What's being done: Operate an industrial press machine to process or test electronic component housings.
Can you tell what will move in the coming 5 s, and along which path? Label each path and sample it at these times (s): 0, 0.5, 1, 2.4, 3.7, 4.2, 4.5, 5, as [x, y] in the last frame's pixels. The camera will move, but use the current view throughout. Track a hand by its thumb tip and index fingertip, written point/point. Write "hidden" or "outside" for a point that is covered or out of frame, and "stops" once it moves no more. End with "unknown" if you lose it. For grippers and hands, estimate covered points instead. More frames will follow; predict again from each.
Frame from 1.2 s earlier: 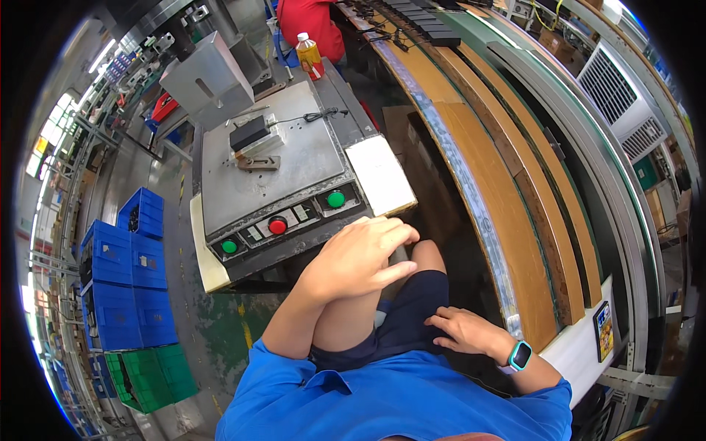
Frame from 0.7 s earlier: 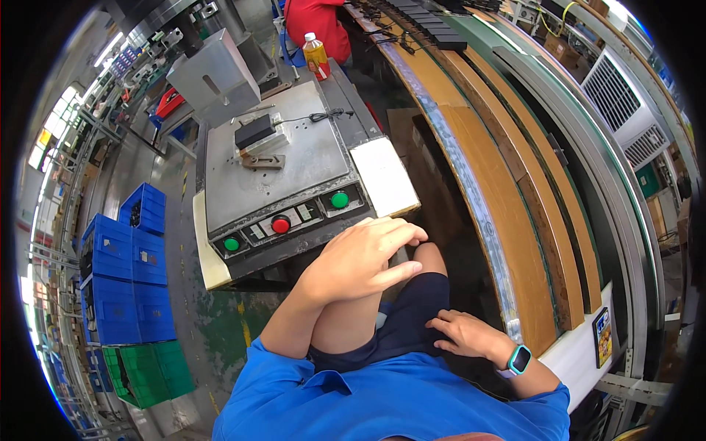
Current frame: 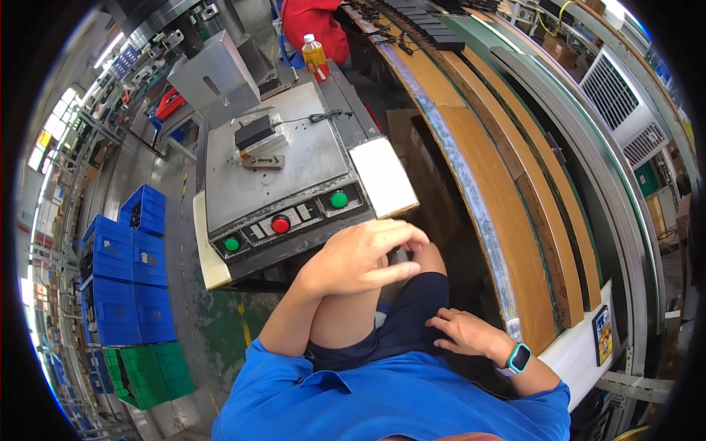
left hand: [415, 268]/[417, 246] [410, 263]/[411, 239] [411, 269]/[414, 245] [436, 296]/[436, 269] [439, 258]/[436, 237] [449, 263]/[446, 252] [439, 260]/[436, 252] [441, 263]/[439, 257]

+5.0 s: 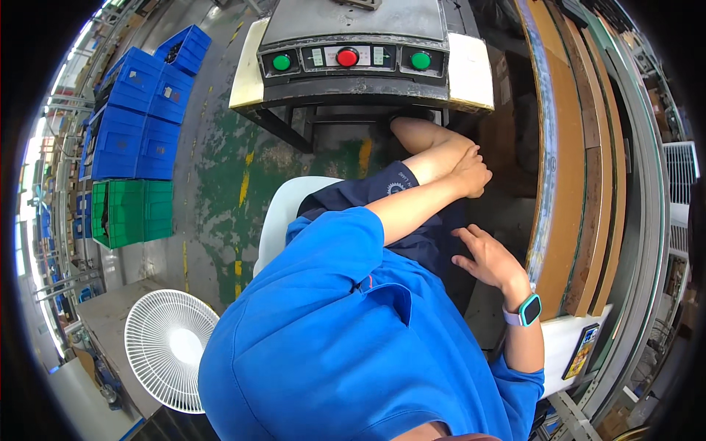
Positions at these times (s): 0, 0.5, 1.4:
left hand: [478, 186]/[478, 180] [475, 186]/[474, 182] [415, 142]/[414, 134]

